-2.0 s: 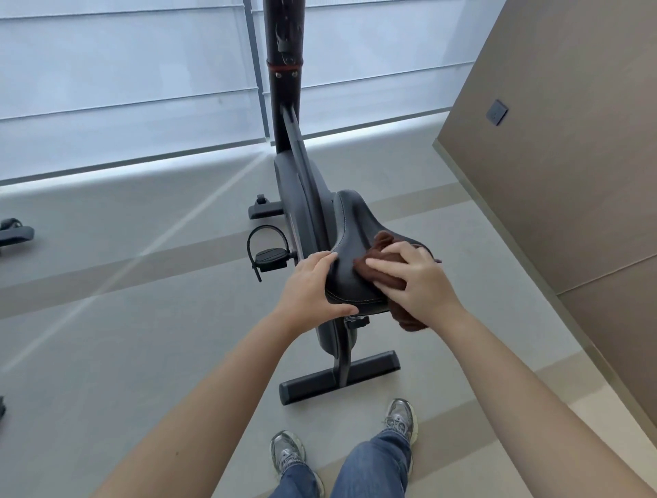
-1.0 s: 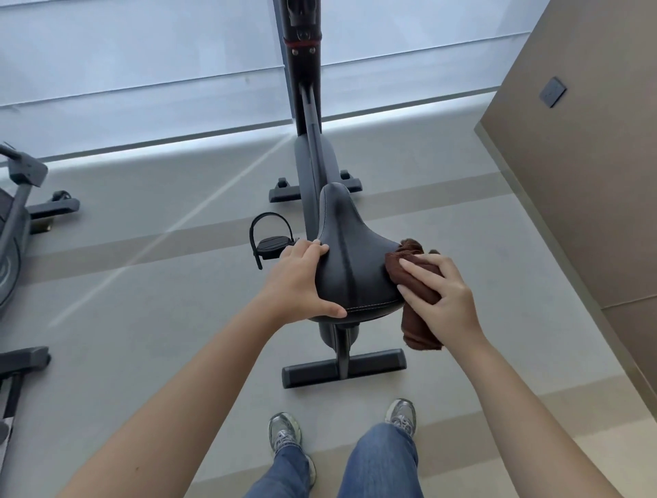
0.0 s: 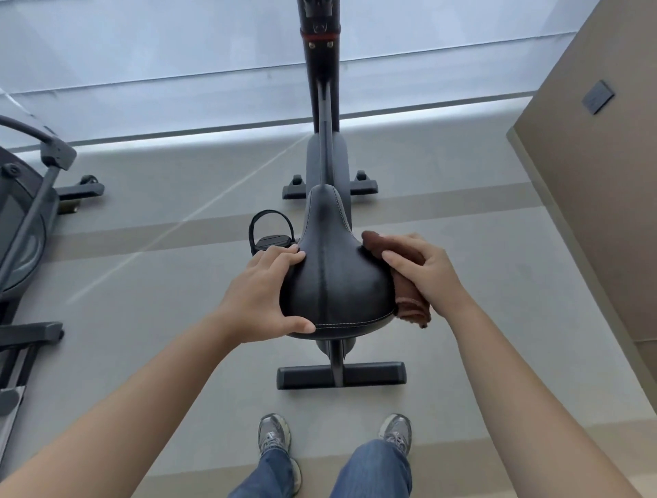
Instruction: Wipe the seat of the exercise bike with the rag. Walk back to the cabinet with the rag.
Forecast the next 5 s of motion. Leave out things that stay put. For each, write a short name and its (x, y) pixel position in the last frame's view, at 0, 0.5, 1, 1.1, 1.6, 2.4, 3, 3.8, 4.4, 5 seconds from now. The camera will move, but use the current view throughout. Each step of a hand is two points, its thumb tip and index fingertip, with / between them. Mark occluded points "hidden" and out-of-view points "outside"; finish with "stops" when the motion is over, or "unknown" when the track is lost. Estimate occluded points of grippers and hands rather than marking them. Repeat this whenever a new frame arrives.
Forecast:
brown rag: (402, 275) (376, 318) (357, 292) (353, 302) (351, 304) (346, 264) (342, 283) (357, 330) outside hidden
left hand: (314, 326)/(302, 248) (315, 323)/(304, 249) (313, 323)/(305, 247) (314, 323)/(304, 246) (314, 322)/(303, 248) (316, 320)/(303, 245) (315, 321)/(302, 245) (314, 330)/(313, 272) outside unknown
right hand: (381, 254)/(375, 238) (380, 299)/(400, 288) (330, 275)/(332, 256) (324, 292)/(325, 273) (332, 293)/(333, 271) (321, 272)/(338, 224) (312, 281)/(328, 235) (340, 309)/(358, 273) outside unknown

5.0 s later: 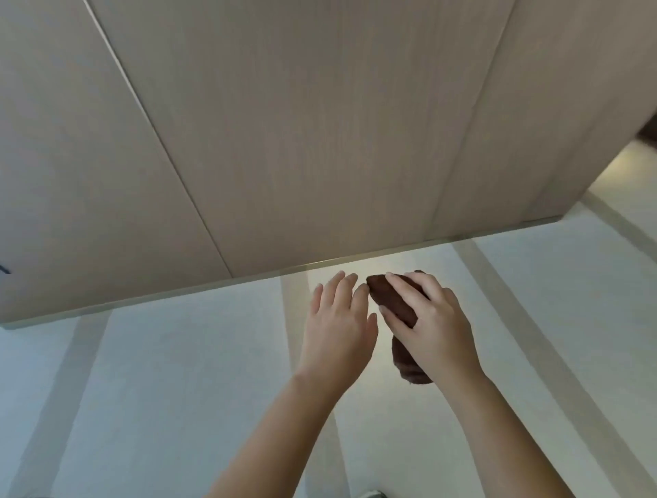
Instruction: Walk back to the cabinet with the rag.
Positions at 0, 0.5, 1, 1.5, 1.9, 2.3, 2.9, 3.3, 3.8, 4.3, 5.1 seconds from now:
brown rag: (402, 322) (596, 319) outside outside outside outside outside hidden hidden hidden hidden
left hand: (365, 319)/(358, 291) (542, 300)/(547, 276) outside outside outside outside outside outside outside unknown
right hand: (383, 308)/(388, 276) (587, 291)/(611, 271) outside outside outside outside outside unknown

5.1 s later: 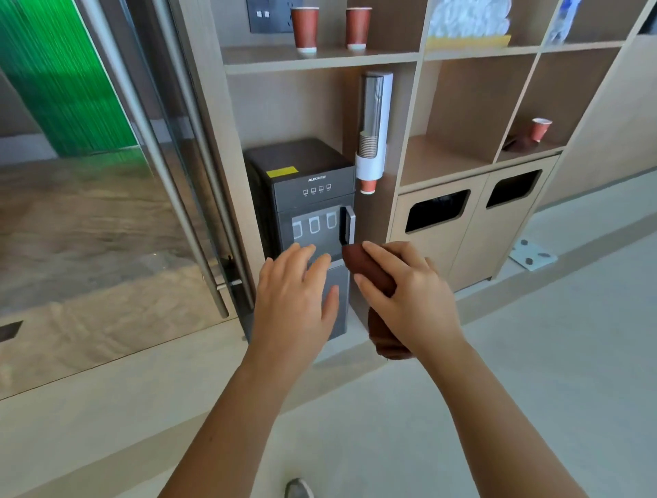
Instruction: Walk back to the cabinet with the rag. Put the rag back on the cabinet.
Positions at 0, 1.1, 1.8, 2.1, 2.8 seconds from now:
brown rag: (381, 296) (303, 63) (289, 66) (293, 49) (245, 57)
left hand: (332, 287)/(322, 258) (278, 73)/(271, 48) (269, 50)/(258, 44) (267, 53)/(254, 45) (231, 61)/(206, 20)
right hand: (358, 275)/(364, 241) (290, 44)/(292, 22) (262, 54)/(265, 38) (290, 43)/(282, 20) (243, 54)/(235, 36)

